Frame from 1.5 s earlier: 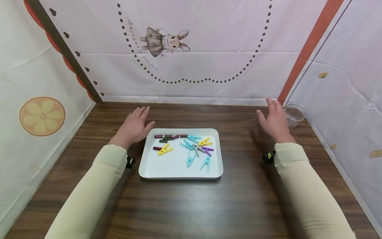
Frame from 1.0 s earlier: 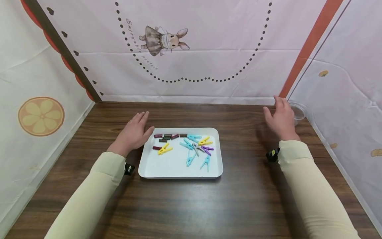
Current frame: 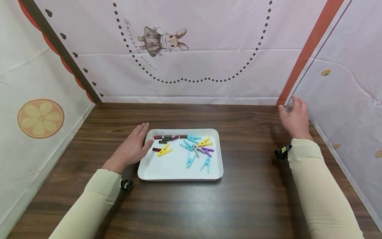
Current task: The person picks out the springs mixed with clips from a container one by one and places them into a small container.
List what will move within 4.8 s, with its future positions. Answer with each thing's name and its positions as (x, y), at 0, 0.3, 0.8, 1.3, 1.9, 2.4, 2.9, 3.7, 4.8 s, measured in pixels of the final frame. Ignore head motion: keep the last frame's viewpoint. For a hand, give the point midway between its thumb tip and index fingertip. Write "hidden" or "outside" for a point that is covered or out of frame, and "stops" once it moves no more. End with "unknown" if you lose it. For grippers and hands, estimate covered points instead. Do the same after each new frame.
small clear plastic container: (297, 113) (297, 113) (297, 113) (297, 113) (297, 113) (295, 112) (294, 113) (293, 115) (278, 122)
left hand: (147, 132) (148, 135) (149, 139) (147, 142) (144, 142) (143, 140) (144, 141) (143, 139) (142, 138)
right hand: (287, 99) (290, 100) (292, 101) (296, 103) (298, 104) (298, 105) (297, 106) (297, 110) (283, 115)

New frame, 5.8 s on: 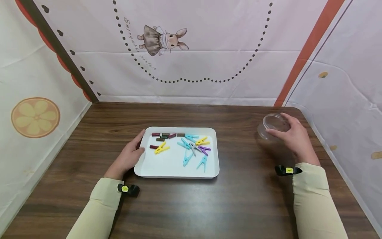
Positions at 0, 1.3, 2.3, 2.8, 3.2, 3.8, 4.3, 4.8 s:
small clear plastic container: (272, 127) (247, 136) (235, 144) stops
right hand: (273, 121) (245, 133) (231, 141) stops

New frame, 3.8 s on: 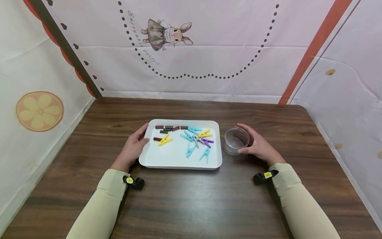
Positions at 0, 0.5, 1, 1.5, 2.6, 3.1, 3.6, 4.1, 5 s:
left hand: (145, 130) (144, 130) (145, 130) (145, 130) (150, 127) (157, 132) (158, 137) (159, 140) (157, 145)

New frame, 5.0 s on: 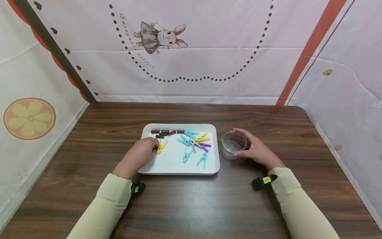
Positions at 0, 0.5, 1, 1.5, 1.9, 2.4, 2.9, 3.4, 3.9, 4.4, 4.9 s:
dark red spring: (155, 149) (155, 148) (154, 148) (157, 147) (163, 144) (171, 141) (180, 139) (192, 138) (196, 138) (204, 137) (211, 136)
left hand: (154, 150) (153, 150) (152, 150) (156, 149) (162, 146) (172, 142) (181, 141) (192, 140) (196, 140) (204, 139) (211, 138)

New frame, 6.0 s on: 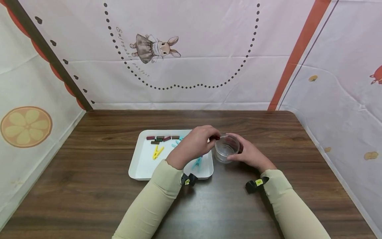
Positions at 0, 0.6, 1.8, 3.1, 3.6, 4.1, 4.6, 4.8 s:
dark red spring: (215, 138) (220, 138) (221, 142) (221, 157) stops
left hand: (216, 140) (223, 139) (223, 144) (218, 139) (213, 135) (207, 130) (200, 127) (198, 126)

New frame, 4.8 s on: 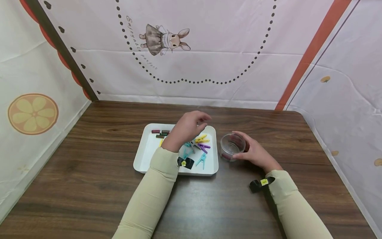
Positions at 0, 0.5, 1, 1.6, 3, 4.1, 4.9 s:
left hand: (206, 122) (200, 120) (195, 120) (191, 122) (182, 126) (179, 130) (174, 135)

